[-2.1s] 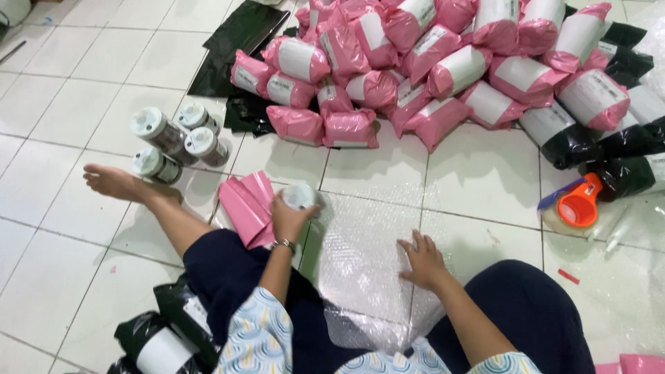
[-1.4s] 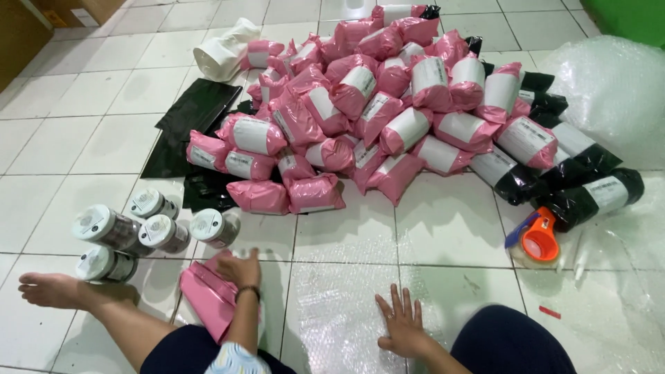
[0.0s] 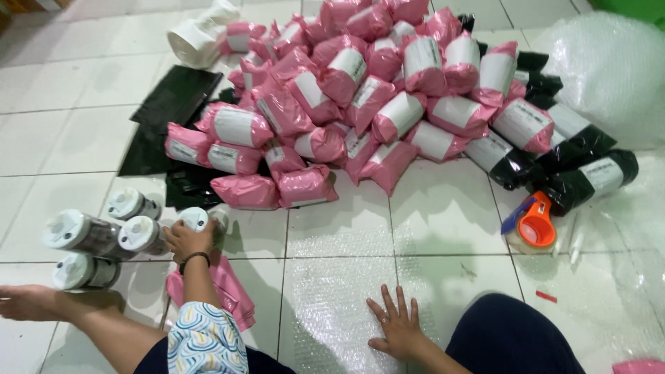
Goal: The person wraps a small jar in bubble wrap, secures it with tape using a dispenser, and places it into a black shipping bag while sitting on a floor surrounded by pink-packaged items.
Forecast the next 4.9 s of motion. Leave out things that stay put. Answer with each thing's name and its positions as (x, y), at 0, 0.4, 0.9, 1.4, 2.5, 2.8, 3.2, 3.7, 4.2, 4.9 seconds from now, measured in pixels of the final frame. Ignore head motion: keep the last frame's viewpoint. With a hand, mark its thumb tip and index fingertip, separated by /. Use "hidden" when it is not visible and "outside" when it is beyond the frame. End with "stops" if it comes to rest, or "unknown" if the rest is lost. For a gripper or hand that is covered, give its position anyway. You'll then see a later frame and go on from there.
small clear jar with white lid: (202, 223) (199, 245) (350, 368) (374, 353) (380, 362) (377, 357) (363, 359) (357, 360) (359, 356) outside
bubble wrap sheet: (348, 306) (348, 306) (348, 306) (331, 303) (329, 297) (334, 301) (339, 316) (336, 310) (340, 301) (342, 320)
left hand: (214, 216)/(178, 222) (215, 235)/(165, 246) (337, 353)/(314, 335) outside (344, 373)/(340, 367) (341, 354)/(337, 350) (330, 343)/(331, 330) outside/(349, 347) (338, 353)/(331, 343) (337, 334)/(331, 332)
right hand: (369, 343)/(368, 299) (369, 347)/(373, 302) outside/(344, 341) (367, 345)/(348, 314) (355, 357)/(345, 319) outside/(344, 329) (361, 369)/(349, 323) (353, 361)/(351, 322) (357, 358)/(350, 325) (366, 345)/(368, 340)

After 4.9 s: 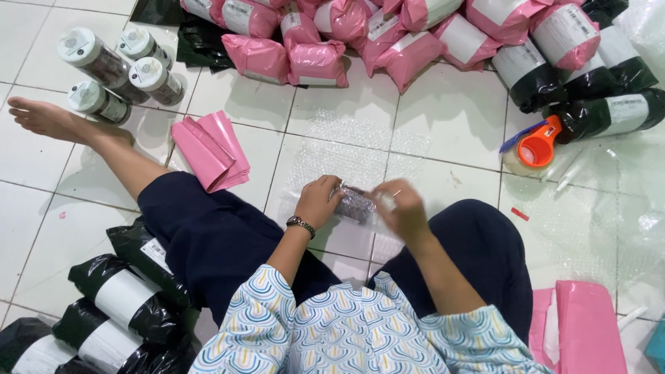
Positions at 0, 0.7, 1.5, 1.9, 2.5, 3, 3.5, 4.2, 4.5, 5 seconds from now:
small clear jar with white lid: (353, 204) (350, 212) (344, 208) (346, 208) (348, 208) (346, 198) (343, 199) (357, 171) (363, 165) (362, 159)
bubble wrap sheet: (348, 192) (340, 198) (338, 195) (342, 197) (341, 196) (343, 197) (343, 196) (352, 170) (356, 165) (351, 161)
left hand: (344, 191)/(339, 190) (347, 222)/(349, 197) (327, 215)/(343, 187) (329, 223)/(343, 188) (335, 230)/(342, 192) (340, 218)/(329, 191) (346, 220)/(335, 192) (343, 182)/(345, 166) (343, 184)/(344, 164) (346, 179)/(350, 163)
right hand: (370, 196)/(373, 192) (351, 232)/(349, 190) (348, 233)/(344, 189) (349, 187)/(351, 170) (350, 174)/(349, 169) (354, 196)/(346, 188) (355, 212)/(350, 196) (367, 179)/(365, 174) (400, 167)/(406, 160) (492, 145)/(500, 155)

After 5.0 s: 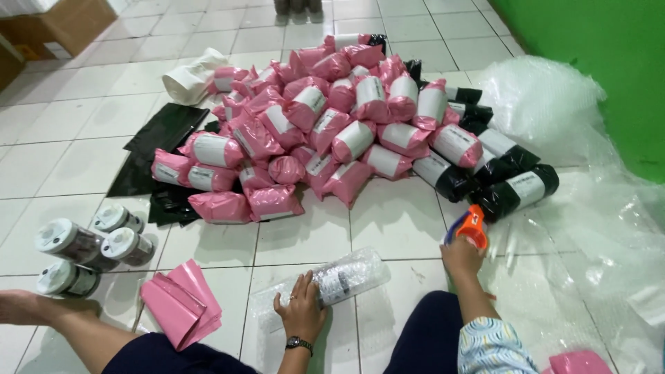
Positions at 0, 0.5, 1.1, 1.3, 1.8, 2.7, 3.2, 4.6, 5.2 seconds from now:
small clear jar with white lid: (330, 285) (328, 285) (327, 281) (325, 284) (323, 282) (325, 285) (333, 307) stops
bubble wrap sheet: (320, 289) (320, 289) (320, 284) (319, 287) (317, 285) (316, 288) (325, 312) stops
orange and blue tape dispenser: (469, 231) (476, 246) (480, 269) (480, 269) (480, 269) (480, 269) (462, 284) (451, 286) (457, 286)
black package with white label: (517, 191) (517, 191) (512, 204) (515, 200) (507, 208) (583, 251) (555, 260) (640, 330) (612, 338)
left hand: (321, 307)/(320, 291) (319, 308)/(313, 295) (318, 307)/(314, 293) (317, 311)/(313, 295) (315, 310)/(309, 294) (331, 307)/(310, 286) (467, 299)/(464, 271) (453, 304)/(457, 276) (442, 294)/(436, 268)
right hand: (442, 244)/(452, 250) (485, 270)/(473, 244) (491, 228)/(516, 231) (478, 211)/(525, 214) (492, 213)/(534, 220) (530, 276)/(573, 258) (533, 279)/(527, 262) (587, 320)/(641, 348) (588, 347)/(585, 338)

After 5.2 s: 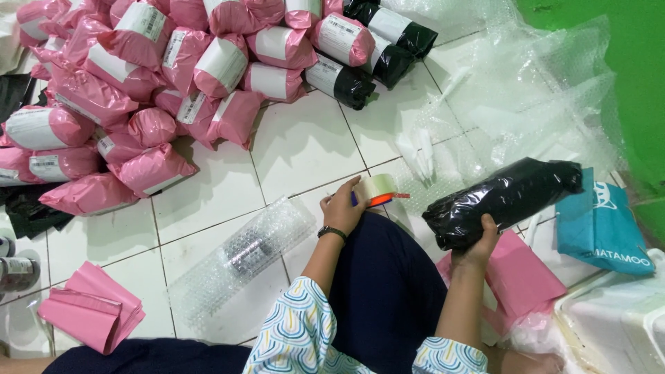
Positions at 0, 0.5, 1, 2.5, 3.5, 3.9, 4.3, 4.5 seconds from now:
orange and blue tape dispenser: (376, 192) (374, 194) (374, 201) (314, 307) (332, 326) (322, 341) stops
black package with white label: (502, 201) (455, 118) (421, 90) stops
left hand: (368, 203)/(359, 179) (369, 208)/(353, 190) (373, 214)/(351, 193) (348, 346)/(305, 283) (253, 331)/(256, 308) (282, 340)/(291, 315) (286, 327)/(287, 319) (288, 316)/(286, 314)
right hand: (488, 212)/(488, 203) (448, 109)/(457, 123) (386, 219)/(392, 184) (327, 289)/(324, 239) (330, 327)/(338, 314) (330, 339)/(329, 329) (325, 328)/(324, 334) (323, 328)/(323, 334)

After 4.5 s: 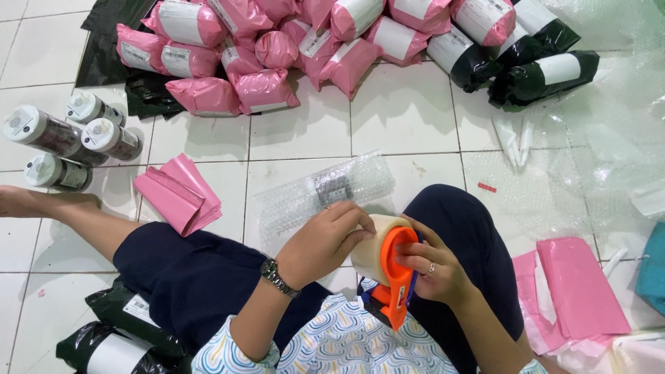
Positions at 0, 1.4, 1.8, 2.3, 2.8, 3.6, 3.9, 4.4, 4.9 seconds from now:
orange and blue tape dispenser: (389, 267) (375, 251) (371, 238) (373, 234) (377, 223) (374, 224) (378, 228) (399, 228) (399, 241)
left hand: (370, 232)/(368, 230) (344, 210)/(348, 203) (337, 213)/(346, 188) (347, 223)/(349, 200) (393, 295)/(392, 243) (406, 368)/(426, 333) (335, 232)/(328, 242) (347, 229)/(360, 223) (356, 234)/(362, 224)
right hand: (395, 256)/(394, 260) (388, 265)/(390, 252) (380, 247)/(384, 241) (380, 242)/(385, 246) (389, 235)/(388, 236) (385, 234)/(380, 230) (395, 234)/(386, 228) (426, 218)/(408, 216) (429, 230)/(408, 234)

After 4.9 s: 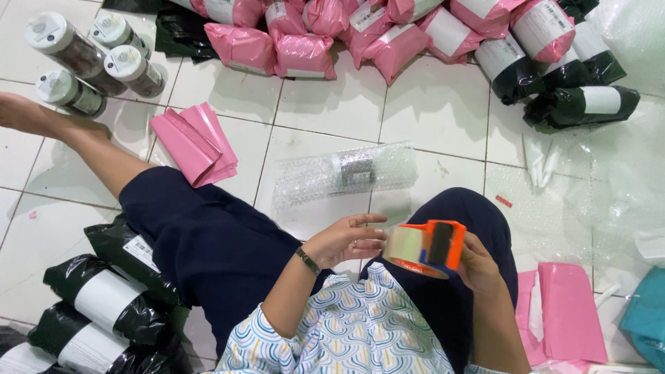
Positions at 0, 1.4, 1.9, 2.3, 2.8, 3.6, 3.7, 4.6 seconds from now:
orange and blue tape dispenser: (424, 247) (417, 252) (414, 253) (414, 253) (414, 258) (409, 249) (407, 250) (380, 248)
left hand: (382, 232)/(385, 222) (368, 219)/(365, 220) (376, 241)/(366, 196) (389, 250)/(377, 199) (390, 253)/(375, 196) (374, 221)/(361, 191) (377, 221)/(363, 191) (369, 198)/(352, 179)
right hand: (459, 243)/(435, 242) (444, 251)/(435, 235) (428, 249)/(422, 252) (428, 249)/(423, 254) (435, 253)/(424, 255) (424, 250)/(424, 250) (422, 248)/(423, 248) (392, 253)/(381, 227)

